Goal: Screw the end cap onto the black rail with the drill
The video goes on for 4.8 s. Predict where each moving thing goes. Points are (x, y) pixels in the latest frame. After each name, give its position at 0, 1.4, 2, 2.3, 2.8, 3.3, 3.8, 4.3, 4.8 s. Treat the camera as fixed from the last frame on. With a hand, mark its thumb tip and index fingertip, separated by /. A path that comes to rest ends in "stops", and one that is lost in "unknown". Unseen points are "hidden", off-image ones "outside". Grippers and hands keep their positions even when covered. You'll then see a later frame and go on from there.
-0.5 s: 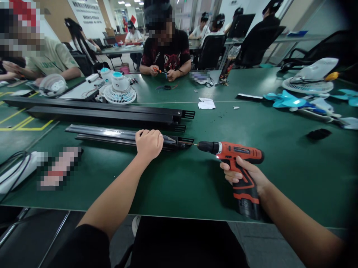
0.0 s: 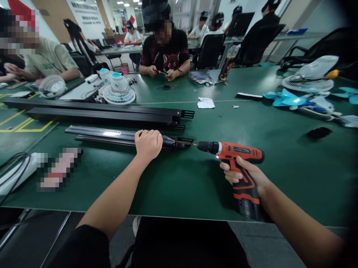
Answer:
glossy black rail with end cap: (129, 138) (129, 138) (130, 138) (131, 139) (132, 142) (133, 142) stops
left hand: (158, 134)/(160, 138) (159, 134)/(161, 138) (168, 144)/(162, 136) (168, 143)/(161, 138) (169, 142)/(161, 143) (169, 139)/(162, 141) (180, 155)/(176, 145) (183, 149)/(179, 143) (190, 156)/(182, 147)
right hand: (237, 158)/(228, 168) (238, 158)/(228, 164) (238, 155)/(230, 159) (240, 155)/(230, 159) (243, 153)/(231, 160) (241, 153)/(231, 160) stops

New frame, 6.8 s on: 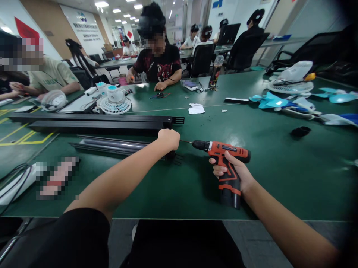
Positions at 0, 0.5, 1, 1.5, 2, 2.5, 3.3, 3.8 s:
glossy black rail with end cap: (126, 149) (126, 149) (126, 149) (126, 149) (126, 149) (126, 149) (131, 140) (131, 140)
left hand: (171, 148)/(173, 143) (171, 150)/(174, 143) (171, 151)/(174, 144) (172, 151)/(171, 148) (170, 151)/(171, 149) (171, 149)/(171, 151) (173, 154)/(173, 145) (169, 157)/(166, 152)

